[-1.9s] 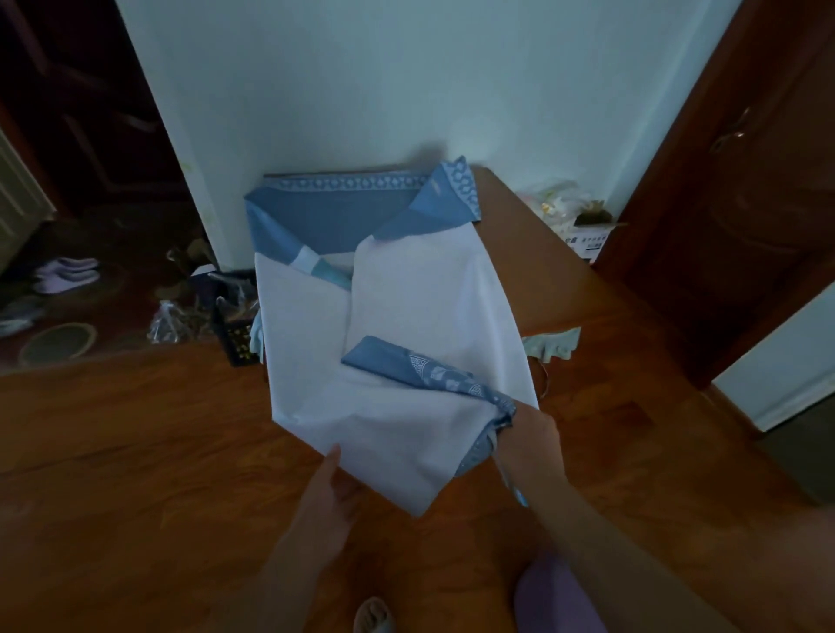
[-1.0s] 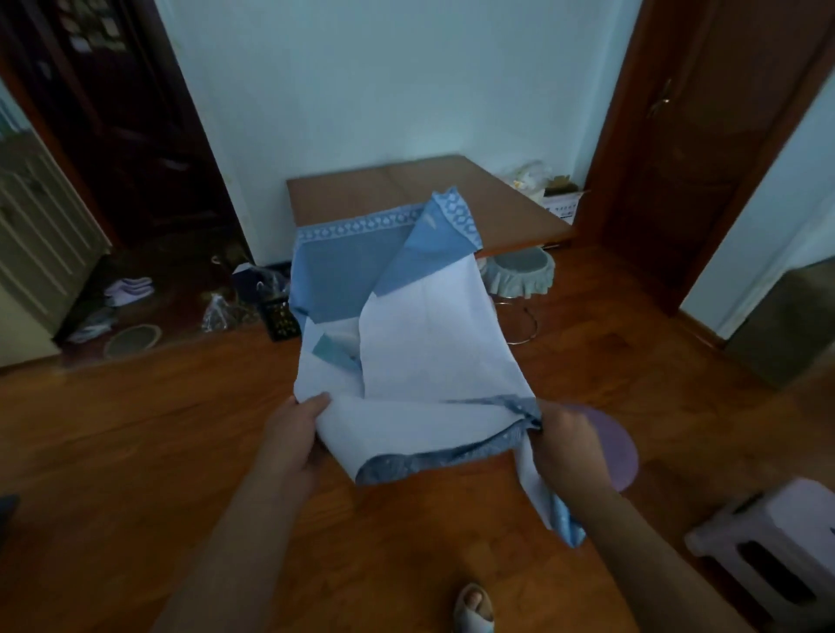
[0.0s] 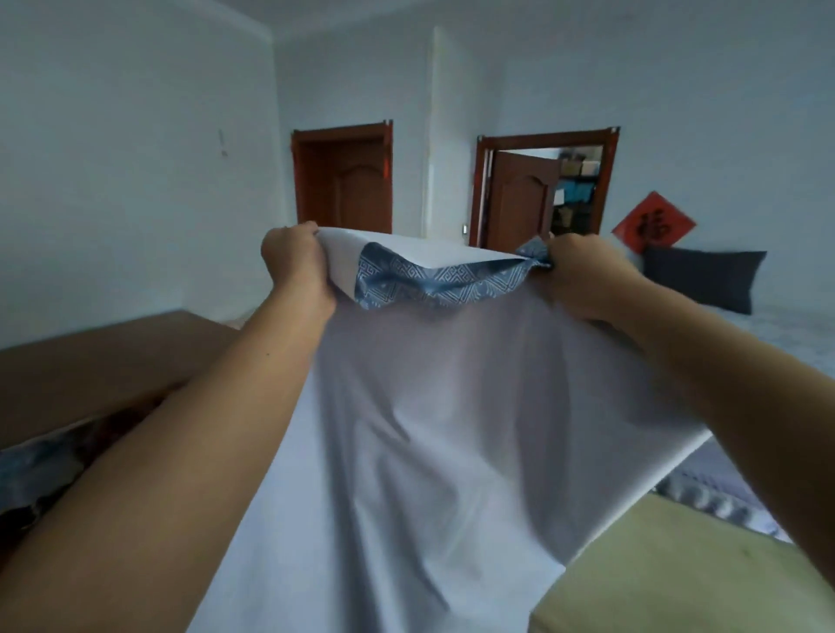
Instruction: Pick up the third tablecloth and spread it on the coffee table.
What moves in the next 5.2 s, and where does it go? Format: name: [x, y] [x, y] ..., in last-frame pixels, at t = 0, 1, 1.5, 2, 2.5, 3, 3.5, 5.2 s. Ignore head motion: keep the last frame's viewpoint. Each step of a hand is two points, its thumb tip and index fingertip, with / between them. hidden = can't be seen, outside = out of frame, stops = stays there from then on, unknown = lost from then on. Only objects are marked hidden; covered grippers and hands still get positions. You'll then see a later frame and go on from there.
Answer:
blue patterned tablecloth with white backing: [437, 437] [669, 262] [630, 471] [724, 495] [719, 463] [752, 463] [776, 461] hidden
left hand: [324, 235]/[316, 236] [697, 85]/[698, 82] [699, 541]/[667, 500] [688, 505]/[681, 501] [682, 363]/[680, 373] [693, 357]/[688, 366] [694, 444]/[662, 405] unknown
right hand: [533, 266]/[543, 273] [806, 170]/[795, 175] [792, 437]/[783, 434] [833, 467]/[815, 453] [829, 474]/outside outside [815, 359]/[825, 348] unknown

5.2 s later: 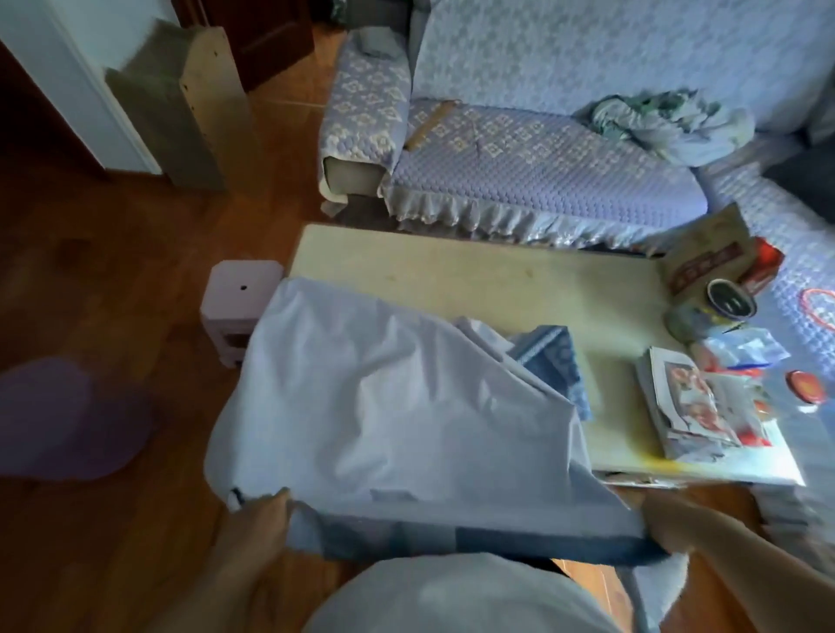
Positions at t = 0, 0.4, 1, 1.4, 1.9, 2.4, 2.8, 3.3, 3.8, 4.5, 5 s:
blue patterned tablecloth with white backing: hidden [483, 217] outside [495, 213] [434, 371] [478, 273] outside outside [515, 307] [517, 413] [468, 405]

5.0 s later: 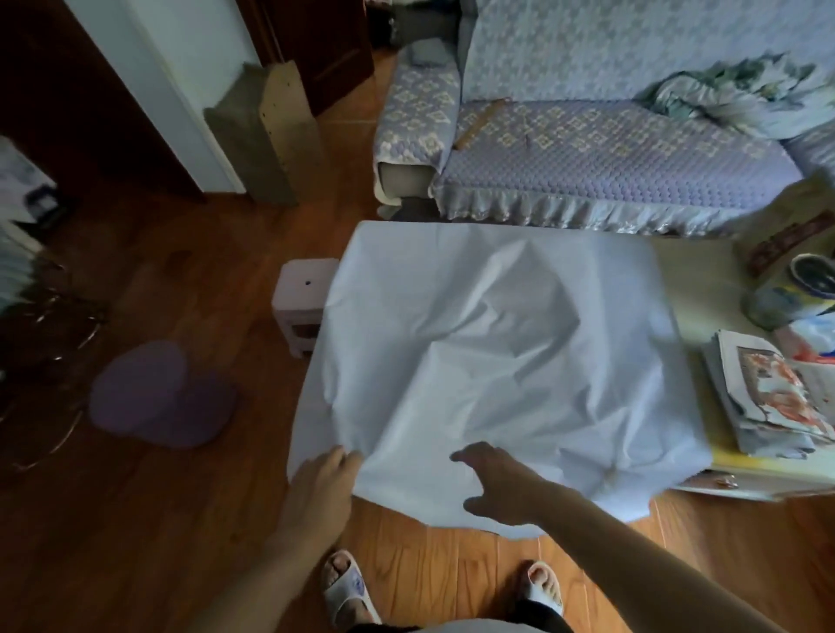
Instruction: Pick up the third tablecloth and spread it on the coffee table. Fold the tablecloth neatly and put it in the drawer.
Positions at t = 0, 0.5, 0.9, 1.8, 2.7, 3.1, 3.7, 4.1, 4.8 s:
blue patterned tablecloth with white backing: [496, 365] [388, 357] [389, 353] [266, 316] [307, 251] [276, 223] [285, 222] [281, 208] [274, 207]
left hand: [333, 510]/[356, 477] [305, 502]/[301, 464] [232, 487]/[235, 467] [152, 418]/[178, 384] [211, 322]/[220, 323] [197, 281]/[215, 282] [241, 294]/[239, 294] [242, 276]/[232, 277] [218, 293]/[231, 297]
right hand: [468, 502]/[455, 452] [341, 455]/[347, 433] [392, 438]/[391, 405] [199, 419]/[184, 402] [251, 321]/[251, 339] [219, 303]/[200, 300] [205, 268]/[179, 278] [212, 257]/[194, 267] [131, 277]/[139, 276]

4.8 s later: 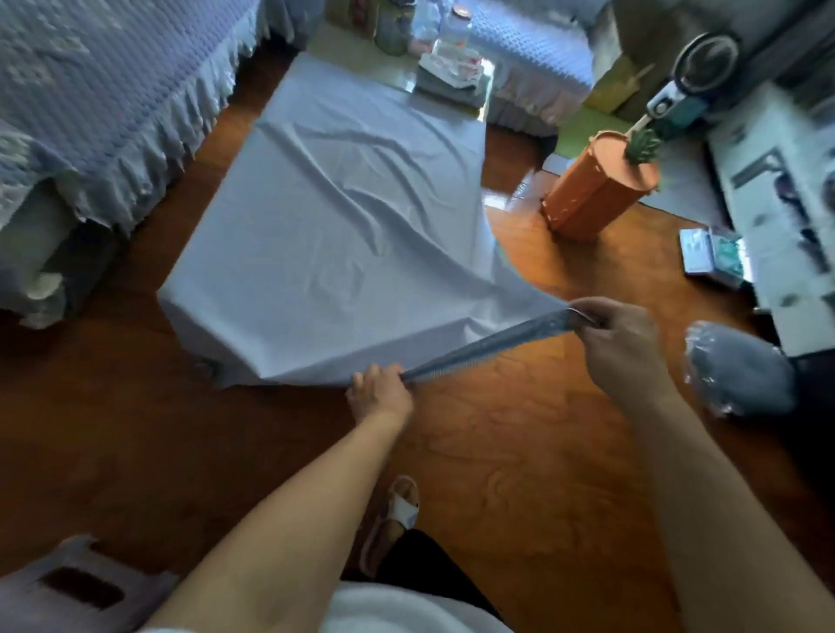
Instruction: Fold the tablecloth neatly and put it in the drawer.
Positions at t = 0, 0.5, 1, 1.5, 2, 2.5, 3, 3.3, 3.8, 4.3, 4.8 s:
blue patterned tablecloth with white backing: [352, 241] [405, 263] [324, 222] [290, 208] [284, 224] [265, 239] [245, 274] [230, 279] [256, 227] [374, 210] [367, 227]
left hand: [408, 382]/[400, 376] [362, 408]/[366, 413] [308, 391]/[315, 379] [259, 369]/[257, 364] [230, 369]/[236, 365] [121, 415]/[112, 387] outside outside [90, 63]/[94, 63] [407, 349]/[405, 332] [327, 358]/[323, 372]
right hand: [563, 318]/[555, 315] [553, 384]/[554, 345] [397, 400]/[392, 394] [398, 360]/[383, 363] [415, 366]/[395, 371] [422, 393]/[397, 385] [425, 479]/[406, 440] [378, 488]/[362, 464] [392, 448]/[373, 418] [417, 365]/[403, 360] [416, 404]/[414, 383]

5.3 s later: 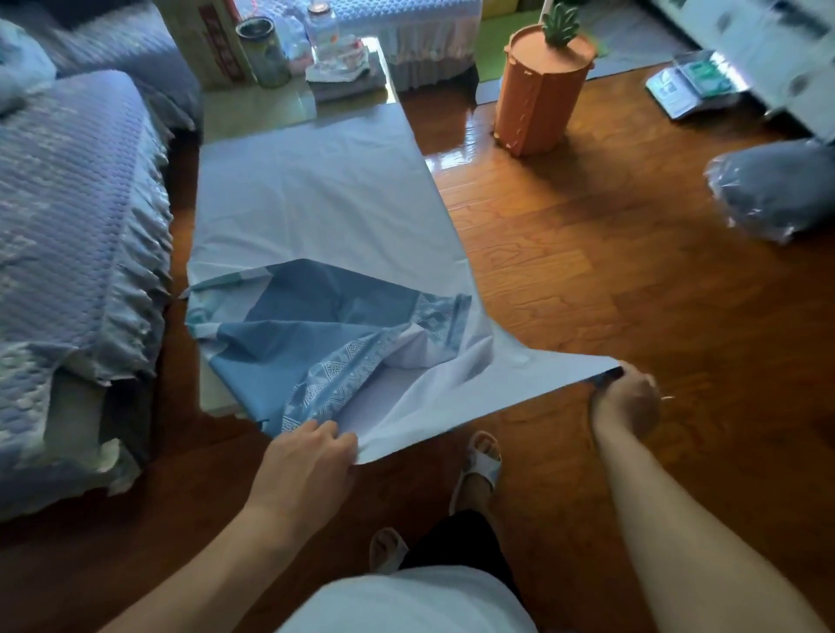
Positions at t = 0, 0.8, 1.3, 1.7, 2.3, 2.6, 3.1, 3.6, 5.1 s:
blue patterned tablecloth with white backing: [339, 287] [383, 240] [362, 261] [376, 267] [422, 165] [424, 143] [396, 227] [372, 203] [378, 206]
left hand: [332, 486]/[329, 479] [391, 429]/[391, 421] [458, 314]/[441, 315] [459, 311]/[452, 314] [302, 294]/[306, 311] outside [278, 279]/[230, 243] [270, 289]/[296, 295] [133, 388]/[139, 401]
right hand: [620, 379]/[616, 367] [519, 271]/[511, 268] [534, 292]/[534, 295] [556, 284]/[558, 286] [518, 259]/[512, 253] [507, 235]/[490, 236] [317, 300]/[314, 280] [276, 307]/[271, 296] [369, 263]/[362, 248]

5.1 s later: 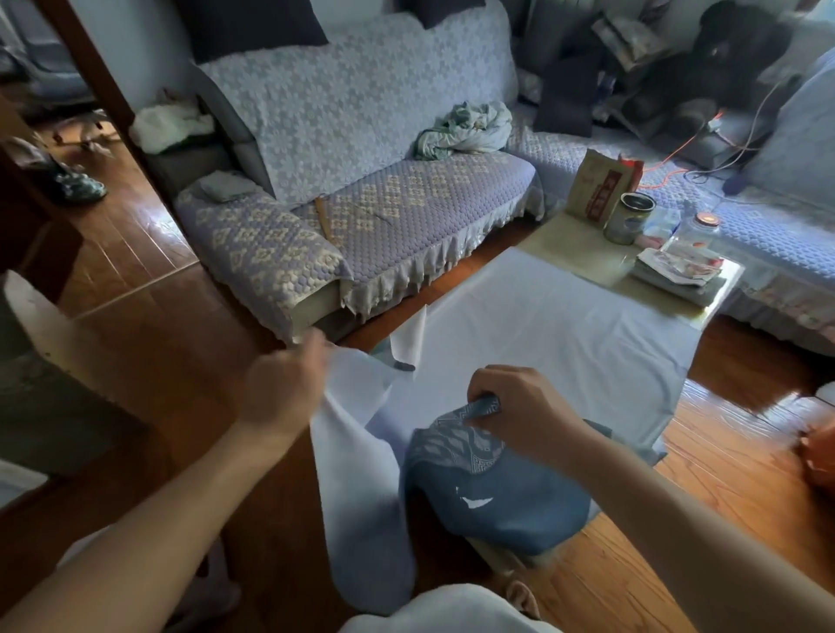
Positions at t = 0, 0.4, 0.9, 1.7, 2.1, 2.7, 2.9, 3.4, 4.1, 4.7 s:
blue patterned tablecloth with white backing: [515, 398] [509, 401] [558, 394] [604, 375] [626, 369] [636, 373] [635, 376] [633, 374] [620, 367] [624, 366]
left hand: [319, 349]/[313, 357] [368, 363]/[361, 382] [433, 403]/[443, 410] [462, 406]/[463, 396] [464, 393]/[463, 383] [487, 374]/[481, 365] [484, 377]/[487, 365] [496, 377]/[500, 358] [487, 387]/[474, 371] [489, 381]/[491, 378]
right hand: [474, 420]/[475, 409] [462, 463]/[441, 463] [429, 430]/[422, 402] [477, 434]/[505, 421] [493, 427]/[509, 412] [481, 394]/[490, 387] [478, 382]/[487, 349] [476, 372]/[479, 342] [478, 375]/[481, 370] [477, 375]/[497, 373]

